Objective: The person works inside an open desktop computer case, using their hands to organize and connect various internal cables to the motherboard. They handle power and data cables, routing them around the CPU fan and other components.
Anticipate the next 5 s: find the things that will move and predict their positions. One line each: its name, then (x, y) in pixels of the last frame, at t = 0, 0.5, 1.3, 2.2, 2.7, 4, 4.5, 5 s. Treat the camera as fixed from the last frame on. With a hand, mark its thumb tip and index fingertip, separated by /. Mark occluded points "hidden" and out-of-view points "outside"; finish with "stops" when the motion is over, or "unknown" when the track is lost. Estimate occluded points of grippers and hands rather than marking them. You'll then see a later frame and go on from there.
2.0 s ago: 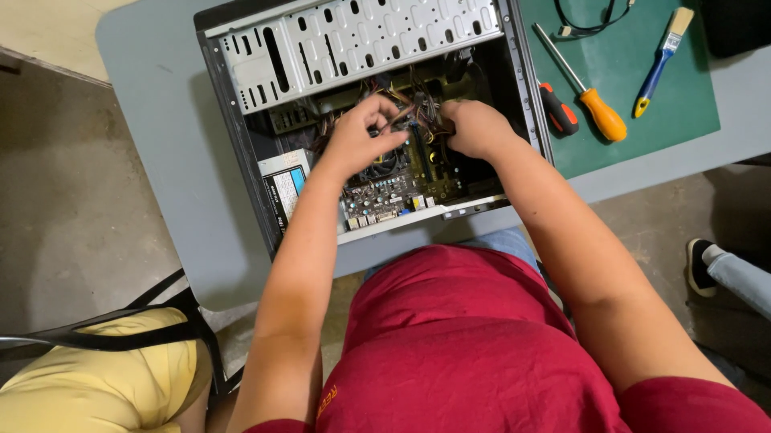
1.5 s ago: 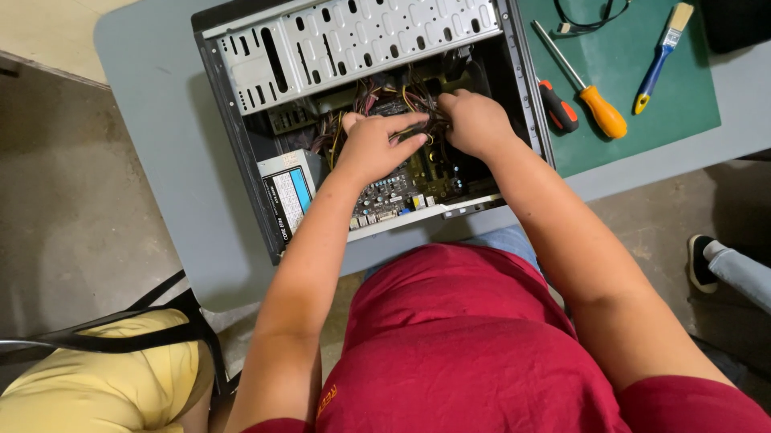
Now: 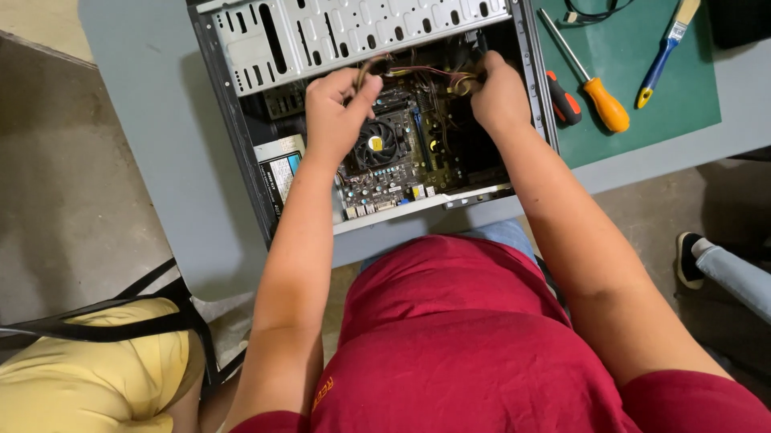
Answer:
multicolored power cable bundle with black connectors: (416, 71) (407, 76) (404, 77) (410, 81) (407, 92) (400, 111) (396, 100) (354, 90)
left hand: (378, 78)/(377, 99) (349, 63)/(368, 62) (349, 63)/(368, 66) (380, 93)/(390, 75) (390, 103)/(395, 78) (376, 95)/(364, 78) (368, 109)/(355, 94) (391, 142)/(331, 67)
right hand: (482, 83)/(481, 74) (467, 93)/(467, 82) (459, 101)/(461, 88) (458, 98)/(467, 82) (444, 95)/(443, 80) (451, 139)/(446, 129) (445, 116)/(448, 108) (374, 88)/(377, 79)

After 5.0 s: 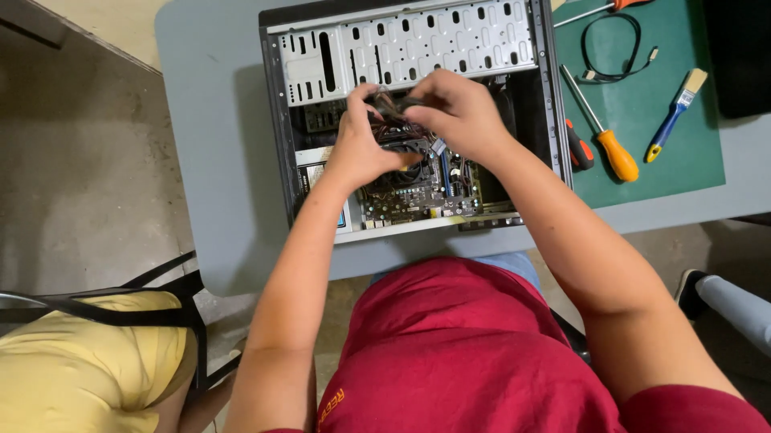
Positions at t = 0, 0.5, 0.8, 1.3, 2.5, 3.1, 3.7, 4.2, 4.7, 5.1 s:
multicolored power cable bundle with black connectors: (393, 111) (386, 115) (376, 117) (388, 118) (341, 112) (320, 114) (337, 101) (399, 76) (445, 97) (425, 134)
left hand: (419, 161)/(374, 89) (379, 116)/(359, 113) (364, 119)/(344, 107) (370, 147)/(370, 102) (343, 106)/(335, 96) (320, 114)/(314, 81) (325, 82)/(318, 64) (378, 75)/(372, 52) (455, 99)/(460, 86) (425, 118)/(435, 113)
right hand: (411, 111)/(415, 103) (441, 132)/(434, 129) (422, 149)/(435, 142) (425, 91)/(436, 101) (366, 124)/(354, 96) (356, 130)/(339, 116) (359, 128)/(358, 114) (476, 47)/(483, 61) (465, 103)/(468, 94) (440, 154)/(436, 144)

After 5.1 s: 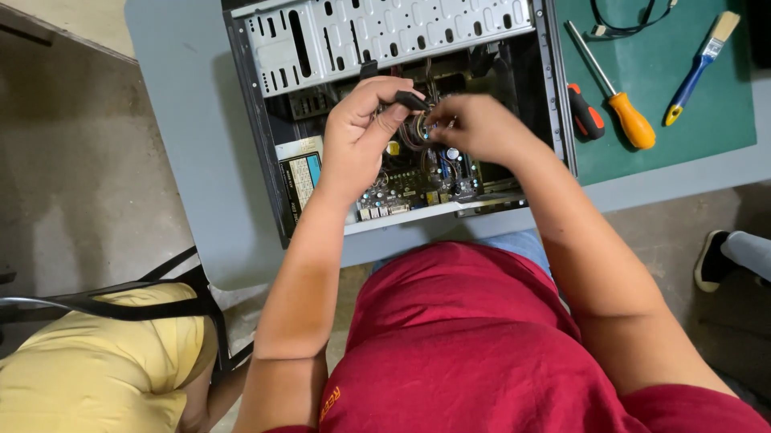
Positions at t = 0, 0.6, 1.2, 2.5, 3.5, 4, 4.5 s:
multicolored power cable bundle with black connectors: (412, 118) (319, 115) (241, 137) (396, 176) (386, 127) (393, 121) (371, 116)
left hand: (404, 105)/(416, 97) (269, 70)/(260, 48) (89, 135)/(67, 112) (444, 144)/(460, 100) (292, 112)/(289, 124) (280, 108)/(275, 115) (309, 61)/(300, 61)
right hand: (433, 136)/(429, 125) (384, 127)/(380, 86) (323, 126)/(325, 128) (449, 205)/(420, 200) (520, 90)/(524, 93) (509, 92)/(520, 84) (461, 92)/(468, 63)

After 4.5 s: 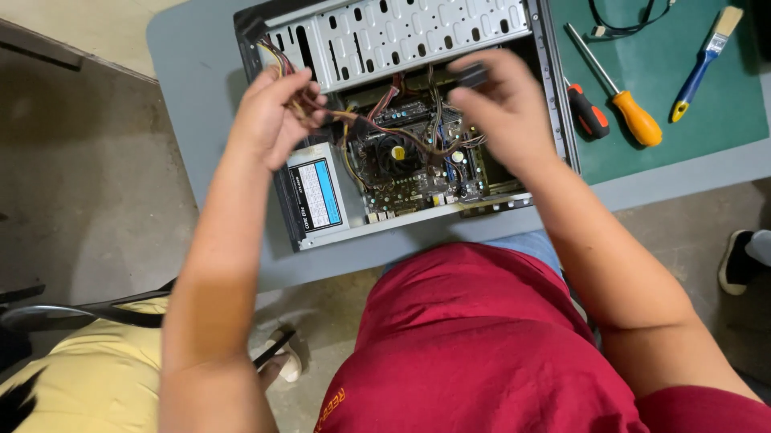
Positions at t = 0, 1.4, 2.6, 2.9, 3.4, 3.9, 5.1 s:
multicolored power cable bundle with black connectors: (367, 124) (344, 129) (385, 76) (388, 67) (406, 77) (406, 92) (401, 96)
left hand: (308, 75)/(300, 76) (343, 142)/(324, 119) (319, 139)/(292, 138) (317, 125)/(300, 132) (323, 143)/(331, 125) (347, 151)/(336, 130) (319, 135)/(317, 140)
right hand: (452, 98)/(456, 70) (375, 147)/(371, 134) (528, 15)/(532, 22) (482, 19)/(496, 17) (508, 49)/(516, 46) (493, 68)/(508, 57) (457, 124)/(446, 105)

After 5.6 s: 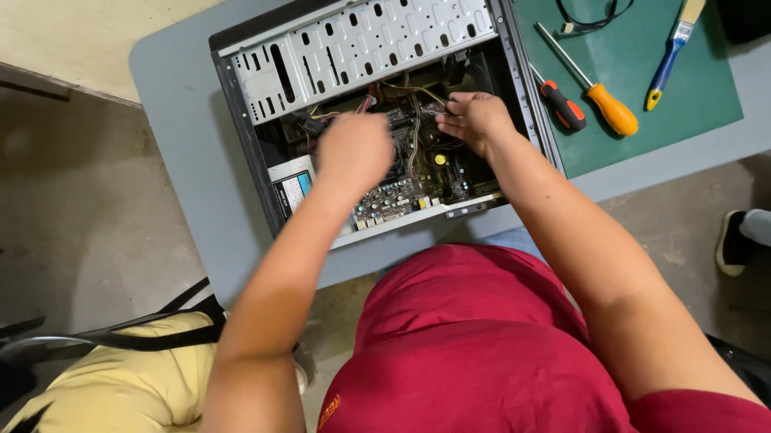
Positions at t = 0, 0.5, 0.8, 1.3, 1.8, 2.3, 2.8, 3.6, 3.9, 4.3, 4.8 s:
multicolored power cable bundle with black connectors: (404, 91) (390, 98) (391, 96) (386, 105) (386, 98) (385, 103) (386, 106) (437, 112) (442, 111) (450, 106) (450, 109)
left hand: (376, 141)/(379, 141) (455, 109)/(455, 95) (456, 112)/(455, 98) (450, 97)/(443, 97) (451, 93)/(452, 94) (450, 94)/(445, 83) (441, 54)/(433, 62) (449, 66)/(448, 69) (456, 81)/(459, 89) (472, 74)/(443, 67) (466, 57)/(455, 63)
right hand: (451, 104)/(453, 96) (463, 97)/(465, 97) (462, 102)/(465, 104) (461, 106)/(463, 112) (452, 89)/(447, 104) (456, 93)/(447, 105) (446, 93)/(447, 98) (470, 90)/(463, 90) (466, 88)/(460, 92) (482, 84)/(470, 88) (470, 90)/(467, 88)

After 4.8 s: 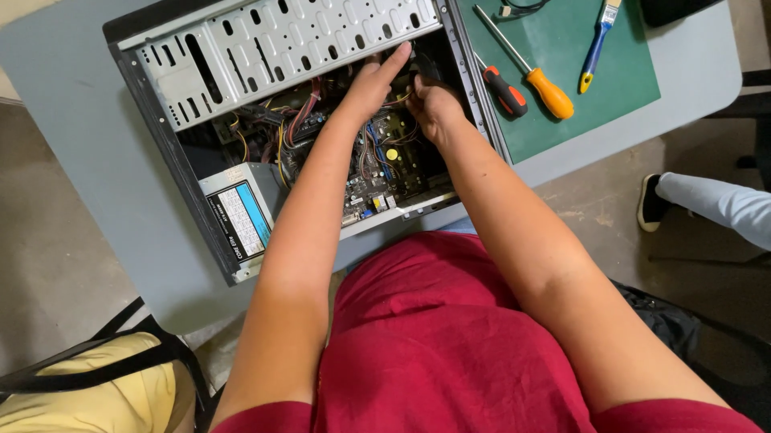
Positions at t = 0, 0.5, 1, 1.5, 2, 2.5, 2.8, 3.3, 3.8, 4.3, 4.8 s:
right hand: (416, 77)/(412, 75) (415, 79)/(413, 75) (414, 84)/(412, 81) (416, 81)/(410, 78) (415, 83)/(410, 90) (412, 76)/(409, 90) (411, 75)/(408, 86) (412, 74)/(412, 87) (413, 73)/(409, 93) (407, 74)/(401, 91) (410, 73)/(399, 102)

